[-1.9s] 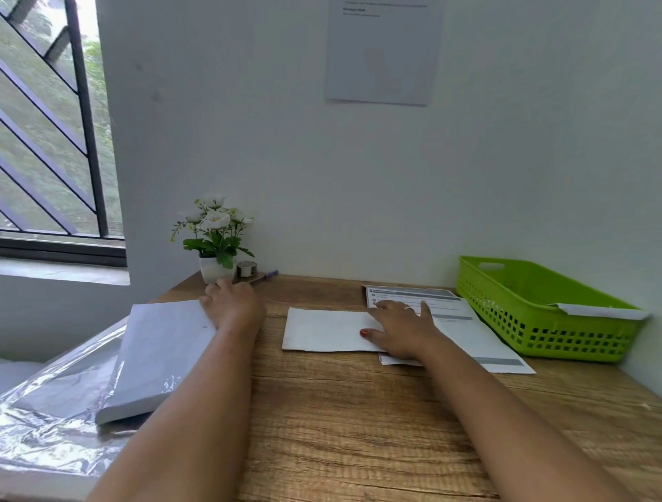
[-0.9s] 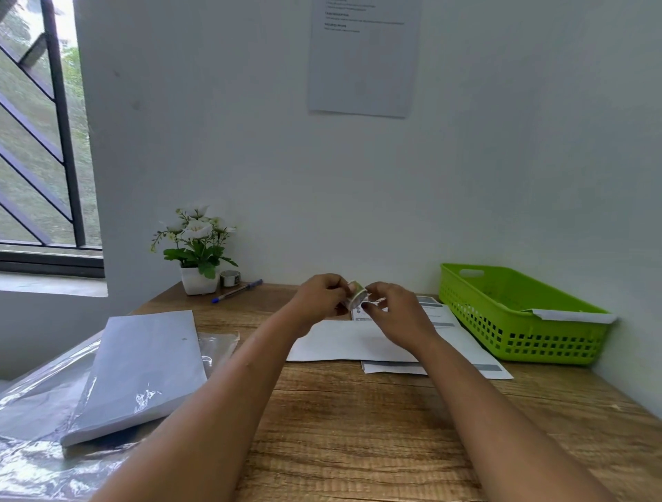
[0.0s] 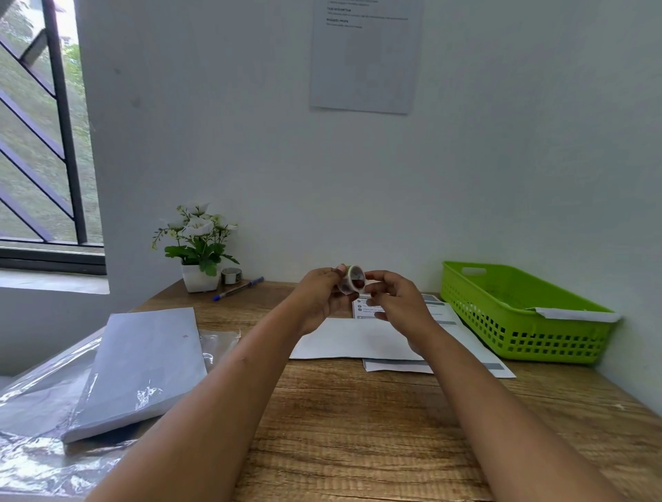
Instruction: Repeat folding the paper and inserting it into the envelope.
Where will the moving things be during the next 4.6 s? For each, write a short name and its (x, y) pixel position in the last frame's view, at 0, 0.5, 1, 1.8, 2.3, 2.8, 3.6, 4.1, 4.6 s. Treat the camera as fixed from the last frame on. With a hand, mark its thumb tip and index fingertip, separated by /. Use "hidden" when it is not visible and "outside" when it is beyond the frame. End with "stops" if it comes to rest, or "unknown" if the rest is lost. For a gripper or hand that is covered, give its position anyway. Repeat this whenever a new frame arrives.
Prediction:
small roll of stickers: (353, 279) (359, 275) (305, 278) hidden hidden (246, 303) stops
small floral sticker: hidden hidden (369, 294) (374, 298) (378, 296) (389, 299) (365, 288) (370, 297) (374, 299)
left hand: (343, 266)/(357, 276) (358, 268)/(368, 276) (302, 286)/(301, 280) (240, 302)/(240, 298) (261, 299)/(265, 296) (319, 299)/(317, 285) (363, 287)/(359, 282) (373, 300)/(354, 275) (375, 315)/(360, 273)
right hand: (375, 296)/(360, 276) (369, 286)/(371, 282) (372, 282)/(371, 295) (375, 295)/(376, 295) (380, 293)/(381, 294) (388, 297)/(394, 297) (368, 289)/(373, 296) (376, 294)/(370, 290) (383, 301)/(372, 285)

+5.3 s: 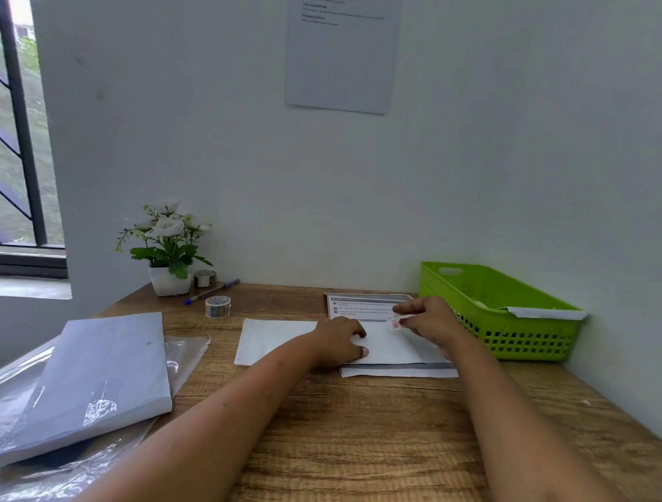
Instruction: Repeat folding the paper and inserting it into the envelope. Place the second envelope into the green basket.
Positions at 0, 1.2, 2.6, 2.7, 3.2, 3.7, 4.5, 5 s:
small floral sticker: (394, 323) hidden hidden hidden hidden (386, 331) (390, 318) (401, 232)
long white envelope: (341, 343) (341, 343) (341, 343) (341, 343) (341, 343) (341, 343) (335, 337) (355, 265)
left hand: (369, 347)/(367, 329) (388, 351)/(378, 320) (399, 361)/(376, 322) (399, 361)/(376, 323) (398, 362)/(377, 323) (339, 325)/(319, 302) (279, 310)/(288, 297) (279, 262)/(282, 244)
right hand: (395, 327)/(394, 313) (388, 328)/(380, 324) (410, 328)/(382, 333) (411, 329)/(385, 333) (406, 336)/(389, 320) (422, 327)/(415, 324) (415, 321)/(406, 320) (396, 275)/(404, 272)

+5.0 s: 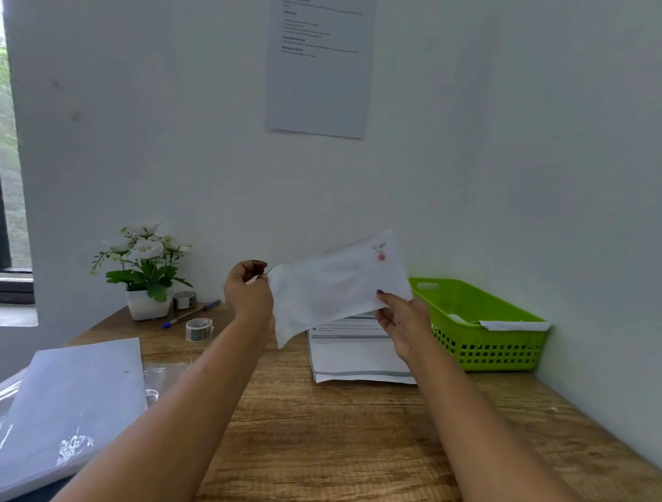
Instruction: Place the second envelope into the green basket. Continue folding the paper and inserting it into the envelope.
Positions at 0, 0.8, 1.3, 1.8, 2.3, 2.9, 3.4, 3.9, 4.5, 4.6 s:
small floral sticker: (380, 252) (394, 246) (441, 263) hidden hidden hidden hidden hidden hidden hidden
long white envelope: (337, 286) (403, 283) (474, 284) hidden hidden (468, 319) stops
printed sheet of paper: (360, 349) (360, 349) (360, 349) (360, 349) (360, 349) (363, 348) (338, 368) (335, 364) (338, 357) (340, 363)
left hand: (262, 283)/(265, 266) (372, 311)/(378, 298) (459, 309)/(459, 298) (482, 338)/(476, 315) (468, 358)/(471, 322) (352, 346)/(333, 329) (308, 346)/(281, 314) (285, 332)/(294, 310) (317, 318)/(315, 315) (324, 319)/(326, 317)
right hand: (376, 293)/(384, 289) (404, 285)/(402, 279) (530, 265)/(494, 271) (527, 312)/(571, 301) (509, 303)/(535, 261) (367, 347)/(372, 330) (359, 347)/(361, 331) (375, 346)/(378, 317) (346, 321)/(347, 313) (331, 323)/(328, 316)

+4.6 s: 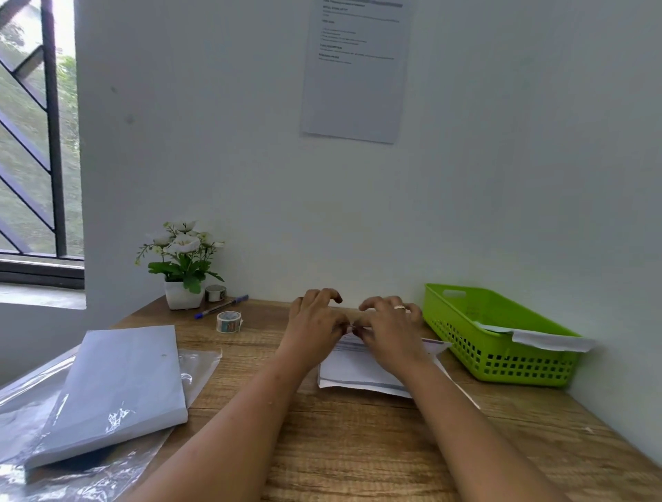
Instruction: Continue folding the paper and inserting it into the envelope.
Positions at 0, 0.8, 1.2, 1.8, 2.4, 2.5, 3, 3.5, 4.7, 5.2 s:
printed sheet of paper: (364, 362) (354, 357) (365, 364) (351, 360) (369, 365) (369, 366) (348, 370) (353, 367) (354, 365) (367, 362)
left hand: (348, 319)/(350, 317) (316, 309)/(319, 310) (341, 311)/(345, 315) (270, 298)/(276, 301) (357, 349)/(352, 350) (356, 351)/(353, 350) (347, 353)/(350, 342) (331, 351)/(320, 334) (334, 333)/(327, 332) (358, 357)/(356, 343)
right hand: (355, 323)/(352, 317) (401, 318)/(394, 316) (394, 311)/(385, 311) (398, 314)/(392, 319) (393, 344)/(386, 345) (392, 353)/(386, 355) (347, 353)/(344, 345) (370, 353)/(388, 348) (362, 351)/(361, 339) (371, 347)/(362, 340)

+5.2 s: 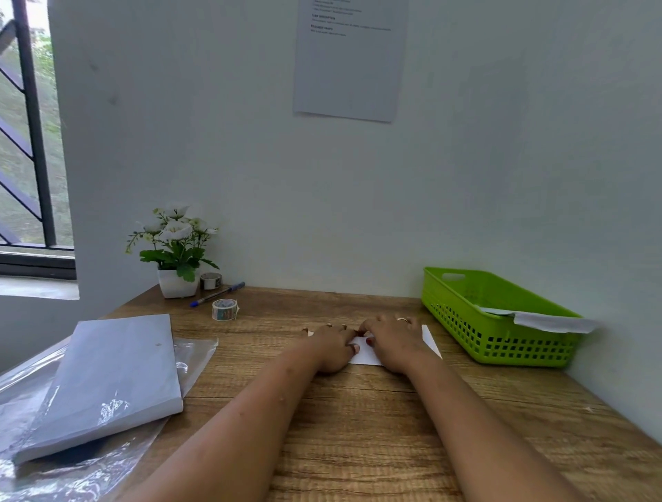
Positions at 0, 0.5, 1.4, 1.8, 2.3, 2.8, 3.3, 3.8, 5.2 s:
printed sheet of paper: (366, 348) (357, 353) (345, 361) (352, 362) (364, 359) (342, 370) (355, 367) (362, 366) (362, 363)
long white envelope: (112, 379) (112, 379) (112, 379) (112, 379) (112, 379) (97, 383) (107, 380) (110, 384) (343, 297)
left hand: (356, 342)/(355, 328) (355, 341)/(338, 321) (326, 345)/(298, 324) (324, 342)/(300, 324) (210, 325)/(190, 303) (176, 347)/(137, 313) (172, 346)/(148, 327) (181, 346)/(128, 323) (302, 299)/(326, 309)
right hand: (370, 332)/(361, 325) (363, 338)/(365, 322) (354, 340)/(356, 326) (379, 333)/(377, 314) (334, 343)/(322, 335) (314, 344)/(306, 327) (321, 345)/(313, 336) (320, 345)/(312, 337) (408, 269)/(379, 274)

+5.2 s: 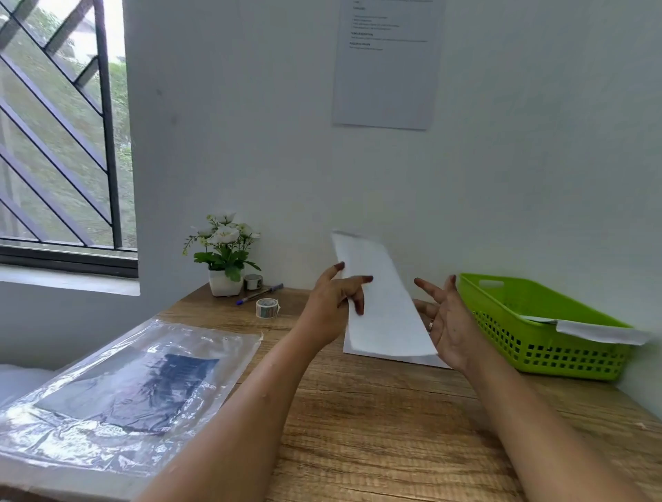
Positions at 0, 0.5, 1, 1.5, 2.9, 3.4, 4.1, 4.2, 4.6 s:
printed sheet of paper: (409, 357) (409, 357) (409, 357) (409, 357) (429, 370) (433, 338) (425, 341) (426, 347) (449, 349)
long white envelope: (381, 298) (364, 321) (342, 330) (360, 315) (349, 318) (350, 319) (349, 319) (346, 318) (343, 316)
left hand: (340, 300)/(364, 310) (329, 303)/(334, 306) (367, 330)/(349, 278) (327, 310)/(348, 306) (350, 345)/(381, 333) (361, 350)/(366, 340) (362, 345)/(382, 344) (365, 346)/(382, 344) (359, 347)/(375, 347)
right hand: (444, 274)/(414, 278) (399, 306)/(397, 293) (371, 315)/(368, 306) (401, 321)/(396, 303) (410, 354)/(439, 355) (444, 313)/(441, 321) (437, 325)/(414, 319) (436, 329)/(413, 324) (445, 328)/(422, 330)

